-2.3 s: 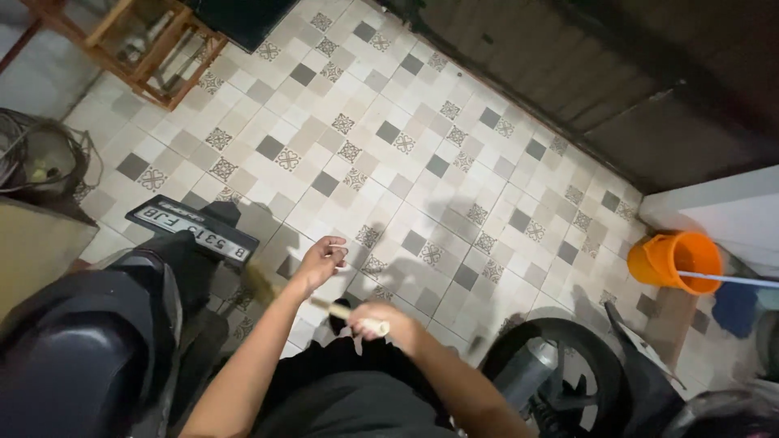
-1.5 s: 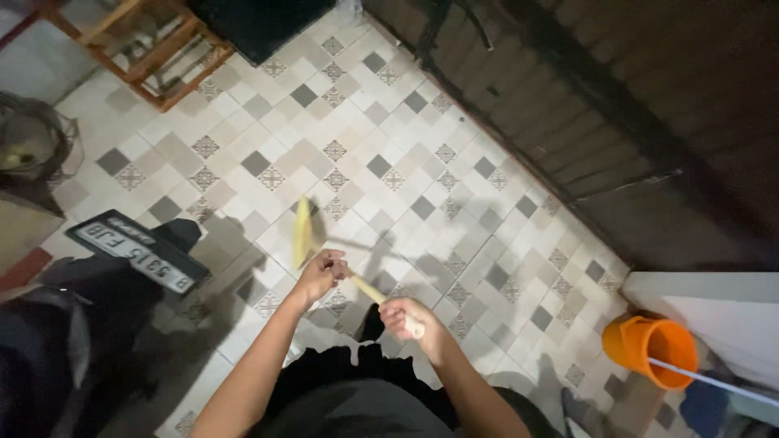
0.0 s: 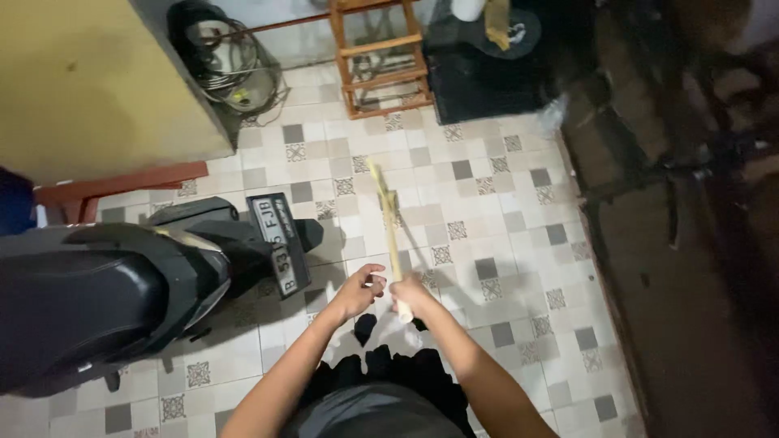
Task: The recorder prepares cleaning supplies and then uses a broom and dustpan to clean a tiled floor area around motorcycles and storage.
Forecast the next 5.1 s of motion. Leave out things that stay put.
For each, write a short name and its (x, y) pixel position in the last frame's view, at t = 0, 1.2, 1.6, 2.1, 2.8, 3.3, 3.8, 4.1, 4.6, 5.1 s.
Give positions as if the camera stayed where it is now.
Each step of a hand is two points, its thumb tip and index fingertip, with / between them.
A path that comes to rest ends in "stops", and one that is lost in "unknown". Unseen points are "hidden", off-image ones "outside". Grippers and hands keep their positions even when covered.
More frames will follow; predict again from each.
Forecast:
yellow broom with pale handle: (389, 231) (386, 153) (439, 140) (283, 154) (247, 99) (244, 56) (281, 12) (299, 36) (320, 60) (397, 82)
left hand: (382, 285)/(383, 270) (433, 196)/(424, 182) (444, 187)/(439, 179) (356, 155)/(333, 154) (302, 99)/(291, 98) (303, 70)/(293, 69) (308, 29)/(304, 18) (326, 59)/(324, 47) (340, 65)/(338, 60) (430, 107)/(426, 100)
right hand: (394, 287)/(396, 283) (411, 182)/(411, 188) (425, 182)/(424, 187) (333, 177)/(335, 181) (298, 105)/(297, 116) (289, 69)/(284, 72) (314, 42)/(306, 53) (328, 70)/(325, 82) (346, 100)/(345, 104) (428, 112)/(412, 121)

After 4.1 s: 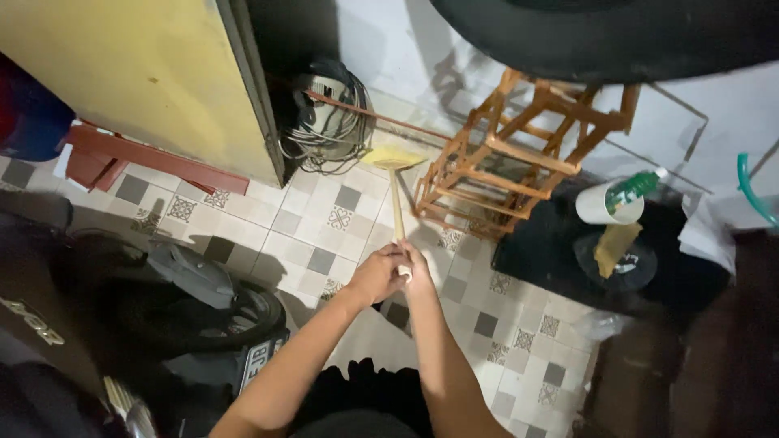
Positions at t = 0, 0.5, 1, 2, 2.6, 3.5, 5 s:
yellow broom with pale handle: (397, 207) (397, 288) (465, 333) outside outside outside outside
left hand: (405, 281)/(411, 264) (405, 377)/(408, 358) (479, 425)/(481, 403) outside outside outside outside
right hand: (407, 241)/(397, 245) (403, 305)/(399, 314) (479, 368)/(457, 358) outside outside outside outside

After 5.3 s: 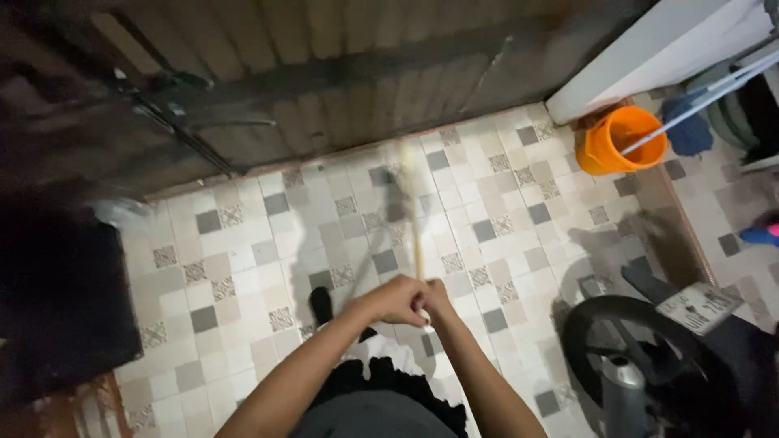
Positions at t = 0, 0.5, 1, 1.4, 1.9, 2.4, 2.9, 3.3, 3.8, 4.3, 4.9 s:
yellow broom with pale handle: (416, 241) (423, 227) (419, 151) (435, 152) (374, 93) (152, 89) (56, 86) (45, 54) outside outside outside
left hand: (421, 321)/(415, 307) (401, 231)/(405, 224) (411, 197)/(417, 190) (434, 170)/(435, 168) (393, 90)/(388, 65) (160, 62)/(165, 82) outside outside outside outside outside
right hand: (414, 289)/(412, 294) (405, 220)/(400, 220) (415, 198)/(408, 197) (419, 178)/(412, 177) (364, 94)/(354, 98) (205, 94)/(214, 116) (105, 53)/(113, 52) (103, 59)/(115, 60) (83, 46)/(86, 58) (57, 44)/(59, 59) (86, 62)/(98, 70)

